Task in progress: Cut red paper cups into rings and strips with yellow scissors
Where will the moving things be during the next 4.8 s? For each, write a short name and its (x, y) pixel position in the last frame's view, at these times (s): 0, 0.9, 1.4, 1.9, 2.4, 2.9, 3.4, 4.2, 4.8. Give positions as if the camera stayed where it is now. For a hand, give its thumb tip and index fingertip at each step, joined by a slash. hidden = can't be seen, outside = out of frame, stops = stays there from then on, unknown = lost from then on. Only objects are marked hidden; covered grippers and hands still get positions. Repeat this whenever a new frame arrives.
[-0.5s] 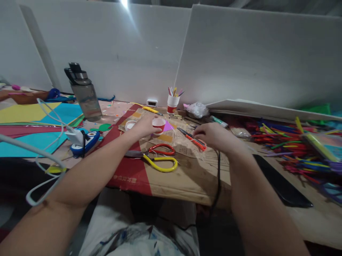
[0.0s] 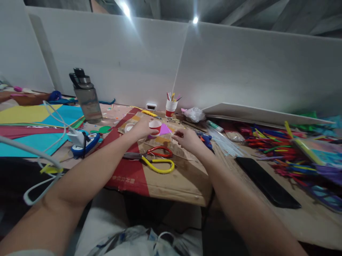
scissors with yellow and red handles: (149, 158) (151, 159) (152, 151) (154, 129) (154, 129) (153, 136) (152, 153) (149, 151) (162, 137)
red and white paper cup: (155, 127) (153, 126) (153, 126) (153, 126) (153, 126) (153, 126) (153, 126) (155, 126) (140, 93)
thin curled white paper strip: (172, 135) (172, 143) (175, 148) (173, 156) (153, 152) hidden hidden hidden hidden
left hand: (158, 131)/(154, 121) (162, 151)/(160, 149) (161, 134)/(157, 137) (155, 113)/(157, 116) (150, 112)/(153, 115) (160, 118)/(161, 123) (164, 137)/(163, 140) (158, 133)/(155, 117) (137, 91)/(131, 82)
right hand: (171, 136)/(173, 137) (175, 149)/(175, 148) (169, 132)/(173, 140) (159, 141)/(154, 136) (159, 149)/(163, 164) (147, 236)/(138, 213) (164, 147)/(163, 146) (157, 154)/(151, 148) (163, 146)/(159, 135)

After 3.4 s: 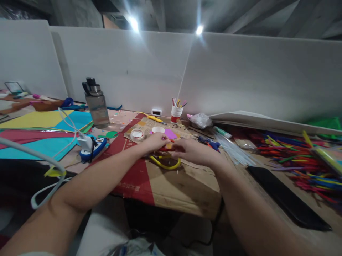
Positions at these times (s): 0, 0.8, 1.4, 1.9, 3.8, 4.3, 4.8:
scissors with yellow and red handles: (158, 159) (154, 156) (168, 142) (187, 131) hidden (175, 140) (175, 141)
red and white paper cup: (158, 131) (160, 131) (147, 100) (166, 129) (158, 107) stops
left hand: (170, 142)/(168, 146) (163, 138)/(161, 122) (144, 97)/(139, 89) (170, 124)/(166, 116) (157, 113)/(152, 104) (160, 116)/(154, 103) (157, 113)/(151, 104)
right hand: (170, 153)/(168, 152) (162, 160)/(156, 153) (168, 152)/(164, 141) (177, 128)/(182, 125) unknown

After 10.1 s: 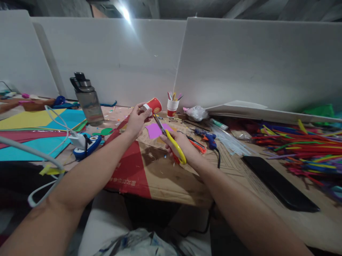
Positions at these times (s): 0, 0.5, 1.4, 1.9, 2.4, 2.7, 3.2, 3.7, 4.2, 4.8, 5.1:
red and white paper cup: (153, 107) (153, 106) (153, 107) (144, 102) (155, 112) (156, 113) (156, 114) (156, 113) (150, 109) stops
left hand: (152, 108)/(146, 104) (152, 109)/(147, 104) (151, 108)/(146, 105) (139, 99)/(140, 105) (150, 108)/(152, 115) (151, 112)/(151, 116) (155, 115)/(150, 116) (153, 112)/(151, 116) (147, 107)/(145, 111) (151, 109)/(147, 108) (151, 110)/(148, 107)

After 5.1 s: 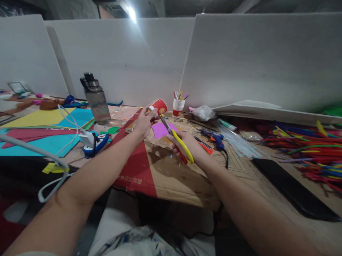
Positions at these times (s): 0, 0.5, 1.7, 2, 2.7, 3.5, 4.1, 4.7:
left hand: (158, 109)/(154, 106) (158, 108)/(154, 106) (160, 109)/(155, 106) (160, 110)/(155, 103) (155, 104)/(152, 108) (159, 106)/(157, 110) stops

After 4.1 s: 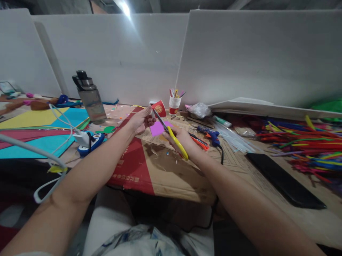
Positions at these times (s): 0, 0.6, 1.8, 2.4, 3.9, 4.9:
left hand: (152, 104)/(153, 111) (153, 104)/(153, 109) (156, 105)/(154, 109) (157, 105)/(156, 108) (161, 112)/(159, 105) (159, 106)/(160, 112)

